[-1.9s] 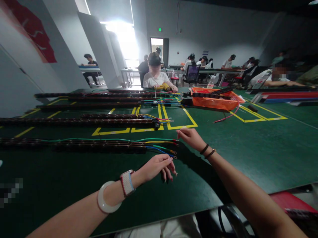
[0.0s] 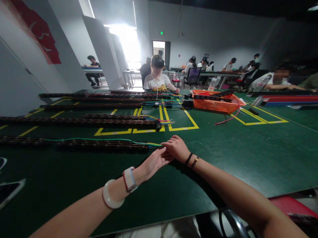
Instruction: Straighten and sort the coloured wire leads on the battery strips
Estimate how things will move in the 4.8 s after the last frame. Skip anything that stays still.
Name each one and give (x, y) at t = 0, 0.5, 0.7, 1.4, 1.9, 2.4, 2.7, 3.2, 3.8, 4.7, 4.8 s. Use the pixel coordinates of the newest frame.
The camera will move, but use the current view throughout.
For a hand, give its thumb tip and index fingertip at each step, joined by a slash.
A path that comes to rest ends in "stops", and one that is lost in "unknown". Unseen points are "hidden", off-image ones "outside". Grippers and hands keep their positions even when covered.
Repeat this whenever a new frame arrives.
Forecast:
bunch of coloured wire leads: (158, 146) (155, 146) (162, 147) (163, 148) (163, 147) (163, 148) (162, 148) (161, 148) (163, 150) stops
left hand: (167, 149)/(171, 149) (160, 143)/(164, 143) (161, 144)/(166, 142) (160, 143)/(167, 140) (158, 142)/(166, 141) (158, 141)/(168, 142) (159, 143)/(167, 143) (161, 144)/(168, 146) (161, 145)/(167, 148) unknown
right hand: (164, 149)/(163, 147) (162, 149)/(160, 143) (165, 146)/(170, 146) (167, 146)/(166, 152) (169, 145)/(167, 150) (167, 151)/(166, 155) (165, 154)/(165, 156) (169, 153)/(165, 149) (175, 164)/(185, 158) (174, 150)/(178, 154) (175, 139)/(180, 143)

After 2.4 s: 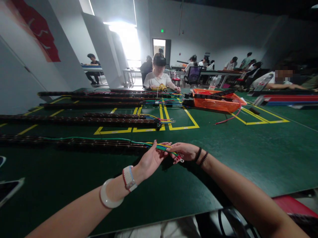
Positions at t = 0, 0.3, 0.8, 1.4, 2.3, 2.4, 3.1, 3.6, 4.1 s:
right hand: (166, 151)/(166, 154) (165, 153)/(164, 155) (169, 152)/(164, 148) (175, 164)/(185, 157) (174, 149)/(178, 153) (175, 138)/(180, 142) (172, 135)/(178, 138) (173, 137)/(179, 141) (175, 167)/(178, 154)

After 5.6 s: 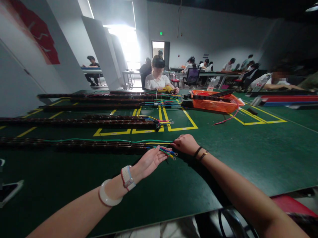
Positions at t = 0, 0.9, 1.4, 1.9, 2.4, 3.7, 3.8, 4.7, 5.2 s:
left hand: (161, 147)/(166, 147) (161, 148)/(166, 148) (161, 147)/(166, 151) (161, 147)/(166, 152) (161, 148)/(165, 151) (171, 157)/(172, 168) (172, 157)/(172, 168) (173, 158)/(172, 169) (167, 151)/(172, 159)
right hand: (172, 144)/(178, 146) (171, 166)/(172, 154) (170, 146)/(176, 148) (169, 148)/(175, 149) (168, 170)/(173, 160) (181, 129)/(182, 134) (180, 131)/(181, 133) (164, 152)/(163, 147) (162, 149)/(161, 148)

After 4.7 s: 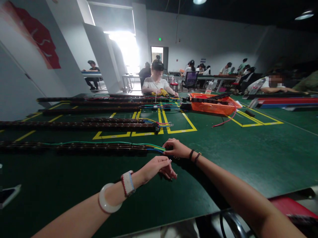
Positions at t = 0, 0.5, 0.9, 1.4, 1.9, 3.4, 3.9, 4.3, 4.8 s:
left hand: (173, 160)/(172, 172) (167, 153)/(172, 161) (166, 152)/(171, 161) (164, 150)/(172, 156) (164, 149)/(171, 155) (161, 148)/(166, 147) (160, 147)/(164, 148) (160, 147)/(163, 148) (159, 147)/(163, 150)
right hand: (163, 154)/(163, 150) (162, 152)/(161, 151) (163, 153)/(162, 153) (162, 152)/(166, 155) (163, 152)/(169, 156) (168, 156)/(163, 148) (177, 162)/(181, 163) (173, 170)/(178, 178) (175, 135)/(181, 139)

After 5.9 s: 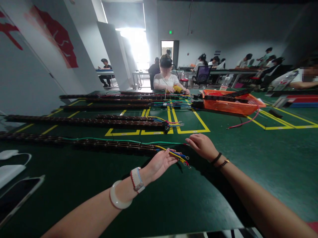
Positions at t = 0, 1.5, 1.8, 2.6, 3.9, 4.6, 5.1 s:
left hand: (170, 148)/(176, 150) (171, 151)/(175, 150) (172, 151)/(177, 151) (171, 150)/(175, 154) (181, 157)/(184, 170) (183, 160)/(184, 171) (181, 160)/(184, 171)
right hand: (186, 142)/(192, 147) (182, 148)/(190, 152) (183, 167)/(189, 158) (180, 150)/(187, 152) (180, 154)/(186, 157) (179, 163)/(183, 162) (183, 145)/(183, 143)

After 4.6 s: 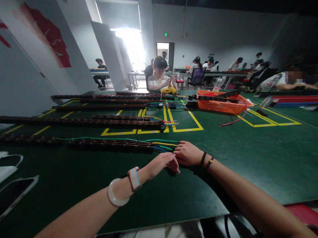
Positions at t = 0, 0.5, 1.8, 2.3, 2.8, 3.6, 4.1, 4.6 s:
right hand: (174, 159)/(178, 159) (178, 142)/(178, 140) unknown

